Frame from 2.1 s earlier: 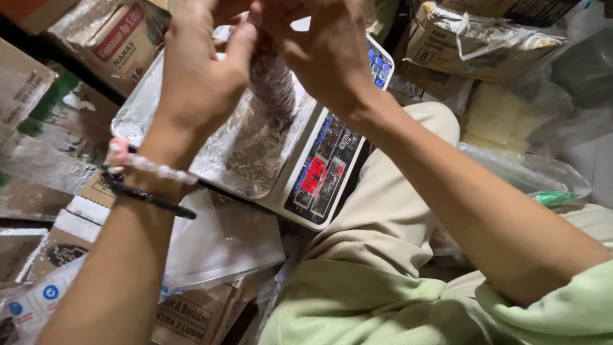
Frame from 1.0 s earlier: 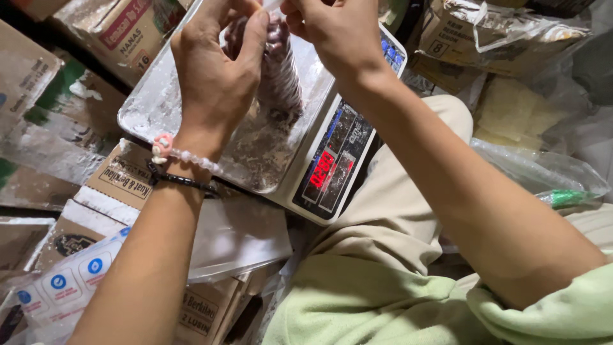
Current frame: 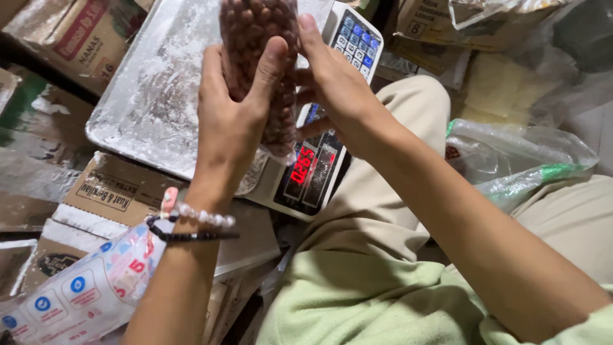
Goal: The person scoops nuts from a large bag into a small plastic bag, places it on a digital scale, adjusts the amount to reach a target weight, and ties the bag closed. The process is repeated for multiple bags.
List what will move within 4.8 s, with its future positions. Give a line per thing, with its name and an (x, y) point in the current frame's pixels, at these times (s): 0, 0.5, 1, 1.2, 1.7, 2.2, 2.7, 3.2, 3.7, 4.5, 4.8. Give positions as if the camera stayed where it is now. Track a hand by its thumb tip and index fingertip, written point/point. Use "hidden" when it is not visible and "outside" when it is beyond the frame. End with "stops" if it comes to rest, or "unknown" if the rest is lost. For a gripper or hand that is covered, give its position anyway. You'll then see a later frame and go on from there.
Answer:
small tied bag of peanuts: (261, 67) (380, 114) (535, 147) (597, 179) outside outside outside outside outside hidden hidden
left hand: (280, 55)/(260, 57) (383, 96)/(371, 106) (527, 109)/(509, 130) (608, 131)/(557, 153) outside outside outside outside outside (543, 154)/(554, 148) (515, 141)/(525, 135)
right hand: (309, 17)/(275, 41) (433, 84)/(381, 86) (606, 130)/(517, 127) outside/(585, 149) outside outside outside outside outside outside/(555, 143) (609, 142)/(514, 132)

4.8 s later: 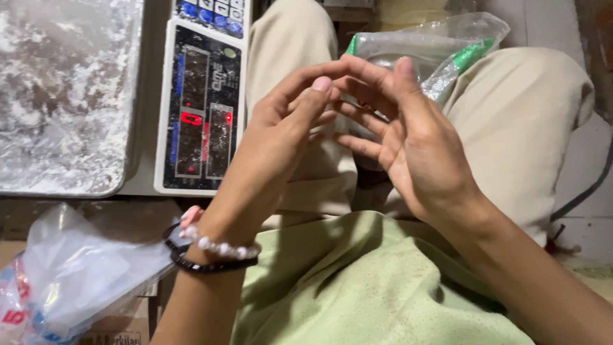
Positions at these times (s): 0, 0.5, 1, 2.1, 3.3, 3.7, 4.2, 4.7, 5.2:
small clear plastic bag: hidden hidden hidden (69, 259) (69, 254) (65, 262) (15, 297) (50, 178) (13, 174)
left hand: (330, 80)/(351, 65) (147, 148)/(174, 134) (62, 219)/(79, 213) (101, 275)/(88, 271) (82, 269)/(72, 263) (78, 270)/(60, 278) (59, 263)/(49, 266) outside outside
right hand: (410, 55)/(342, 64) (185, 122)/(160, 123) (77, 252)/(57, 216) (134, 249)/(101, 243) (114, 240)/(87, 232) (107, 240)/(93, 239) (8, 296)/(5, 282) (81, 82)/(98, 83) (177, 24)/(190, 39)

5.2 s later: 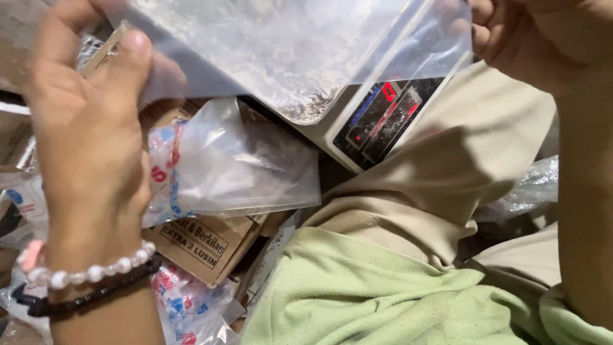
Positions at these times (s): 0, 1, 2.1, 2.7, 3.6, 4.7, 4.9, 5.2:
small clear plastic bag: (287, 48) (423, 3) (385, 35) (435, 50) (526, 41) outside outside (579, 174)
left hand: (141, 38)/(125, 20) outside outside/(348, 6) outside/(406, 19) outside outside (610, 159)/outside (558, 162)/(569, 162)
right hand: outside/(508, 12) (410, 15)/(435, 12) outside outside/(463, 14) (560, 56)/(548, 40) outside (601, 202)/outside (581, 192)/(591, 172)

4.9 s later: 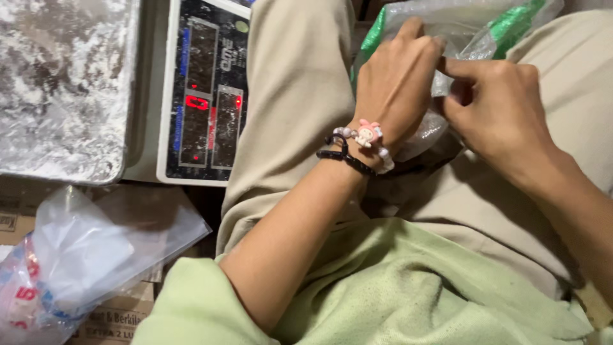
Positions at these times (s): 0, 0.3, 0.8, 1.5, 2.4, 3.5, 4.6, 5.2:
small clear plastic bag: (444, 69) (439, 78) (430, 62) (424, 64) (436, 75) (436, 73) (487, 68) (478, 69)
left hand: (424, 60)/(433, 50) (414, 80)/(423, 73) (397, 61)/(403, 53) (384, 73)/(397, 46) (393, 83)/(401, 72) (406, 90)/(413, 81) (409, 77)/(417, 58) (417, 86)/(423, 57)
right hand: (455, 98)/(449, 64) (453, 92)/(449, 68) (449, 52)/(459, 47) (450, 64)/(464, 53) (432, 98)/(457, 60) (418, 68)/(418, 52) (555, 48)/(547, 48) (506, 33)/(517, 31)

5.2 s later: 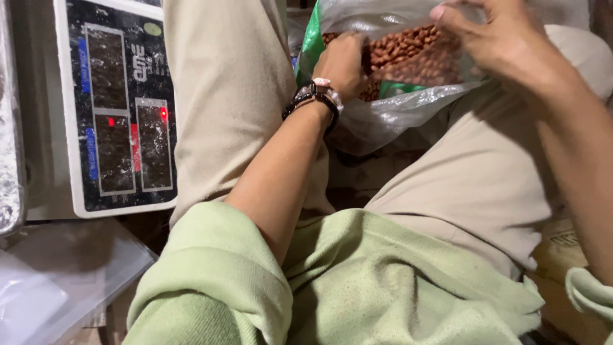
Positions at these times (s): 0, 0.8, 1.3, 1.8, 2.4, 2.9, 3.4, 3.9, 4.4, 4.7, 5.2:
small clear plastic bag: (417, 53) (418, 43) (403, 44) (376, 44) (381, 49) (367, 62) (376, 48) (373, 49) (380, 61) (373, 59) (376, 64)
left hand: (362, 75)/(364, 44) (359, 78)/(364, 40) (357, 75)/(362, 40) (362, 73)/(351, 56) (358, 70)/(352, 50) (358, 69)/(338, 62) (359, 65)/(353, 62) (356, 77)/(349, 63) (348, 69)/(349, 62) (354, 74)/(354, 67) (357, 76)/(355, 66)
right hand: (436, 13)/(446, 11) (419, 10)/outside (406, 22)/outside (384, 66)/(396, 26) (368, 63)/(369, 63) (370, 57)/(377, 52) (375, 78)/(364, 63) (366, 69)/(362, 57) (374, 70)/(377, 36) (369, 41)/(393, 25) (371, 51)/(379, 27)

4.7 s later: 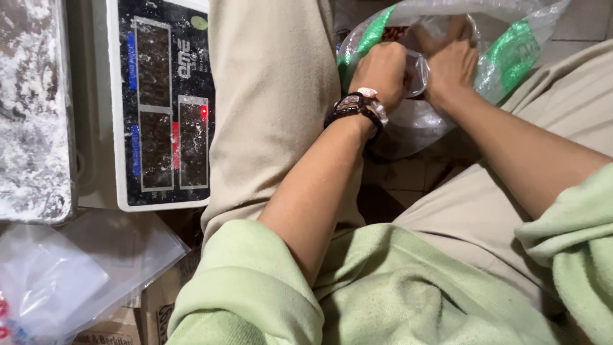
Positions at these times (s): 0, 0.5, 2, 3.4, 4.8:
small clear plastic bag: (421, 58) (424, 64) (467, 63) (435, 51) (429, 55)
left hand: (398, 73)/(399, 66) (402, 76)/(401, 65) (396, 67)/(403, 57) (404, 67)/(398, 61) (390, 60)/(388, 56)
right hand: (419, 36)/(449, 19) (420, 47)/(432, 21) (501, 42)/(529, 13) (440, 63)/(462, 10) (501, 33)/(492, 16)

